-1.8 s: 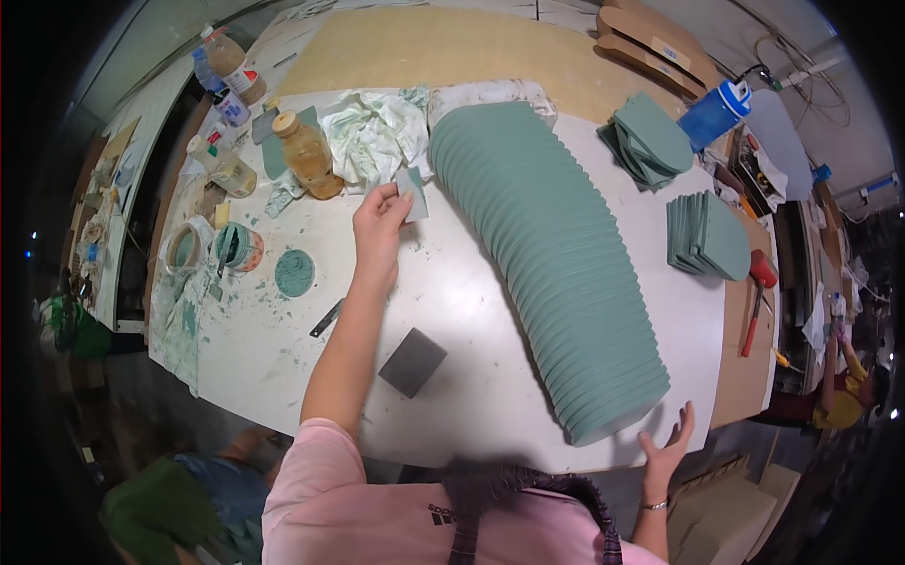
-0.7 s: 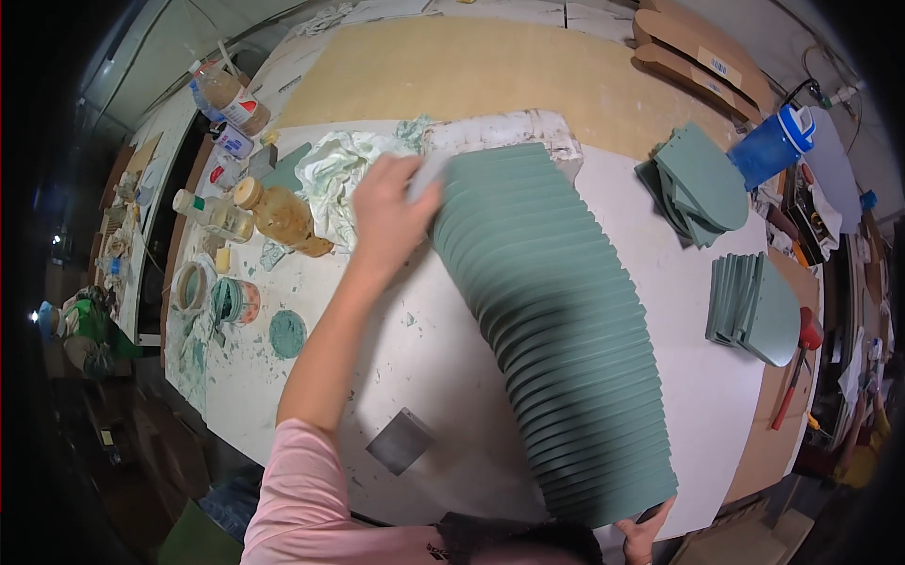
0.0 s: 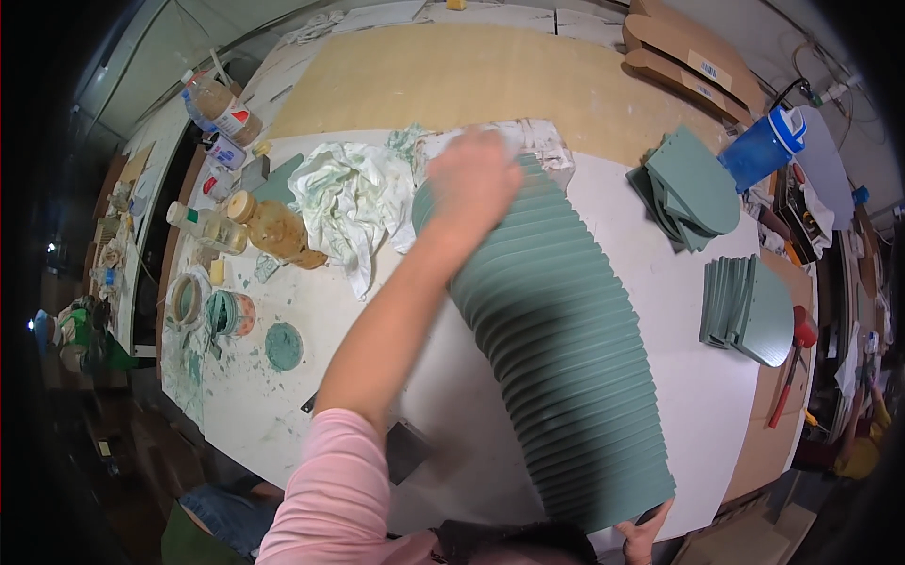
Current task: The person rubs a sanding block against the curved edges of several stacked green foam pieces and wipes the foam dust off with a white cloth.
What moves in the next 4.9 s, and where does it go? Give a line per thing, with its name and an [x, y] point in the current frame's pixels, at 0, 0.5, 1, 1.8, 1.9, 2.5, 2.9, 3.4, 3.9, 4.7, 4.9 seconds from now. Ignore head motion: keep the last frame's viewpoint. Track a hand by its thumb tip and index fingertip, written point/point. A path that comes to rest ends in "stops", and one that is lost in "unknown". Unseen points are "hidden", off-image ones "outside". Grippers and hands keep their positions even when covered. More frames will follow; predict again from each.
small grey sanding block: [503, 144] [457, 154] [423, 178] [420, 183] [387, 207] [431, 220] [414, 241] [409, 277] [425, 259] [451, 280] [447, 318]
left hand: [512, 158]/[493, 150] [462, 161]/[445, 159] [417, 190]/[408, 186] [418, 200]/[411, 179] [401, 209]/[391, 192] [432, 230]/[420, 215] [422, 250]/[410, 234] [425, 276]/[409, 270] [435, 267]/[419, 270] [459, 284]/[438, 290] [457, 312]/[438, 320]

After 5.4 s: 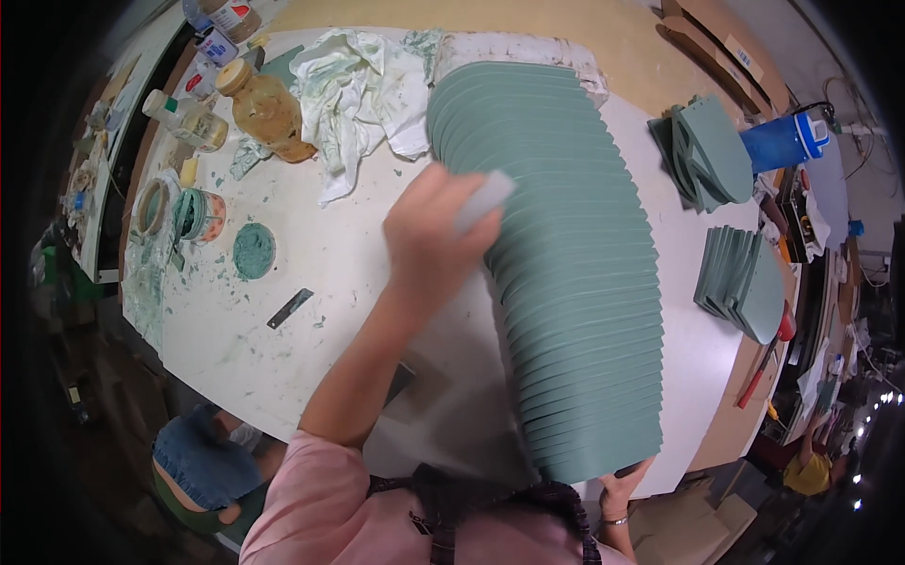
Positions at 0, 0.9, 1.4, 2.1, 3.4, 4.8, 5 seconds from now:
small grey sanding block: [484, 201] [555, 171] [590, 158] [529, 152] [572, 240] [477, 293] [501, 281]
long stack of green foam pieces: [568, 247] [552, 265] [546, 271] [553, 274] [557, 282] [574, 270] [579, 270]
left hand: [485, 211]/[483, 191] [611, 186]/[620, 170] [564, 156]/[586, 138] [514, 158]/[541, 137] [554, 235]/[583, 225] [486, 299]/[479, 281] [498, 291]/[493, 273]

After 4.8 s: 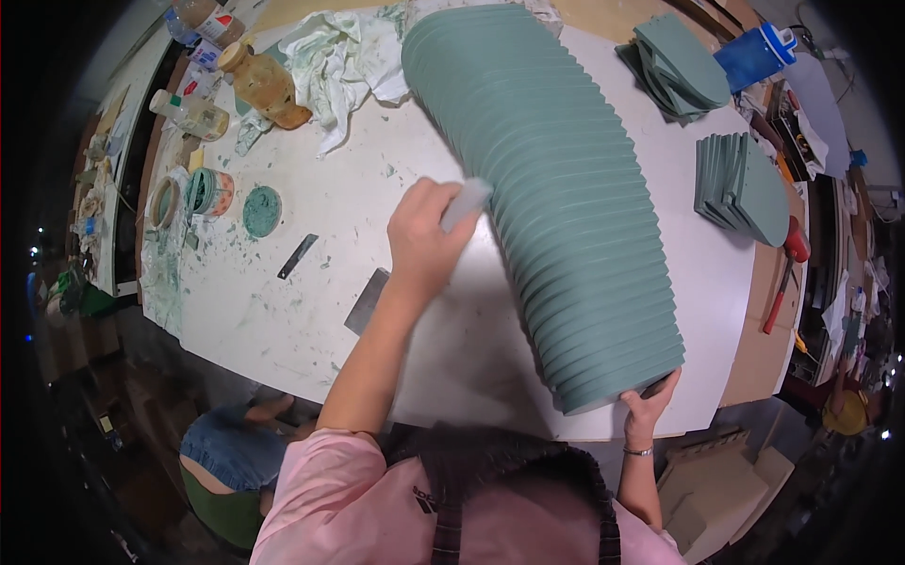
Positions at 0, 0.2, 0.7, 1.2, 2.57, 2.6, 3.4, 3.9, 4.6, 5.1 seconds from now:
small grey sanding block: [467, 203] [487, 187] [479, 228] [508, 219] [502, 265] [508, 267] [502, 288] [469, 211] [467, 196] [447, 152]
long stack of green foam pieces: [568, 191] [574, 191] [576, 189] [584, 185] [584, 192] [583, 193] [578, 189] [577, 183] [577, 178] [578, 174]
left hand: [477, 209]/[467, 191] [487, 199]/[478, 181] [488, 236]/[473, 224] [511, 233]/[492, 221] [496, 275]/[505, 251] [495, 279]/[504, 255] [493, 291]/[498, 271] [474, 213]/[464, 196] [469, 199]/[459, 186] [456, 160]/[442, 154]

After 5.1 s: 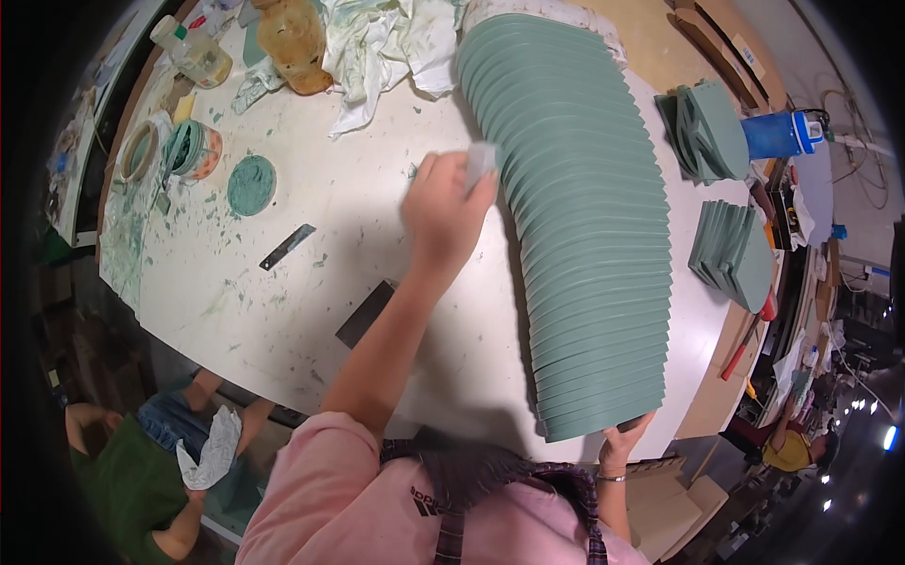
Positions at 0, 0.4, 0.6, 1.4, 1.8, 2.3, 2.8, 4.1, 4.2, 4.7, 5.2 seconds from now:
small grey sanding block: [479, 165] [478, 147] [480, 155] [469, 132] [463, 126] [456, 99] [465, 65] [253, 185] stops
white cloth: [386, 49] [386, 49] [386, 49] [386, 49] [386, 49] [386, 49] [386, 49] [386, 49] [400, 24] [381, 181] [400, 231]
long stack of green foam pieces: [587, 208] [587, 206] [588, 208] [588, 209] [587, 210] [586, 209] [590, 209] [587, 211] [591, 216] [590, 234] [581, 256]
left hand: [486, 177]/[473, 166] [484, 148]/[470, 154] [481, 148]/[466, 160] [475, 116]/[458, 127] [470, 111]/[455, 121] [468, 103]/[453, 109] [468, 63]/[451, 75] [382, 110]/[364, 73] [396, 69]/[375, 36] [353, 174]/[359, 123] [391, 237]/[388, 203]

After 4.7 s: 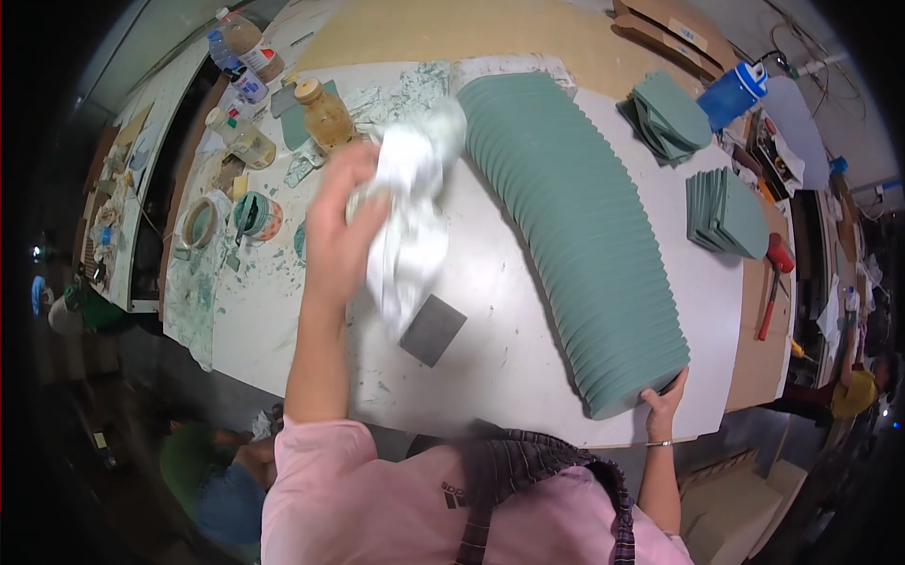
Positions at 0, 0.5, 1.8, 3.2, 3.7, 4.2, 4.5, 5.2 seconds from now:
white cloth: [410, 212] [455, 273] [665, 349] [624, 305] [563, 359] [627, 295] [649, 278] [633, 247]
long stack of green foam pieces: [587, 233] [580, 249] [617, 283] [623, 298] [616, 293] [584, 270] stops
left hand: [392, 203]/[389, 174] [424, 255]/[418, 234] [596, 354]/[611, 342] [557, 308]/[564, 278] [503, 314]/[504, 270] [550, 291]/[571, 270] [617, 273]/[638, 262] [575, 246]/[590, 238]
right hand: [642, 389]/[674, 352] [637, 386]/[668, 349] [606, 366]/[633, 325] [617, 378]/[634, 339] [620, 385]/[635, 343] [621, 381]/[641, 346] [624, 384]/[642, 347] [623, 388]/[646, 339]

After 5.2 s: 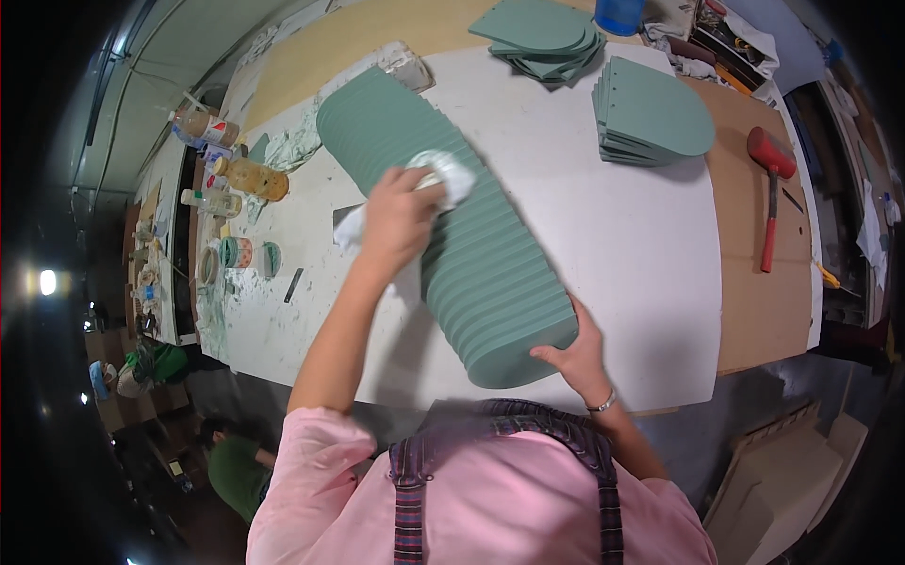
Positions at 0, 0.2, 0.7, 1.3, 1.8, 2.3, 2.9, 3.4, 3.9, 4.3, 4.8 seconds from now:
white cloth: [420, 195] [408, 193] [494, 298] [430, 331] [477, 318] [498, 316] [465, 330] [403, 335] [415, 295] [374, 281] [417, 177]
left hand: [420, 208]/[439, 195] [441, 198]/[459, 184] [476, 318]/[490, 289] [434, 349]/[455, 331] [500, 311]/[512, 297] [526, 275]/[532, 254] [454, 346]/[475, 320] [383, 329]/[388, 304] [394, 314]/[398, 285] [350, 308]/[361, 276] [395, 192]/[372, 154]
right hand: [533, 350]/[564, 290] [533, 350]/[564, 290] [534, 346]/[560, 289] [534, 338]/[565, 287] [528, 338]/[561, 286] [531, 337]/[559, 286] [532, 333]/[562, 286] [533, 339]/[560, 285] [538, 342]/[565, 289] [544, 340]/[568, 288] [496, 210]/[503, 155]

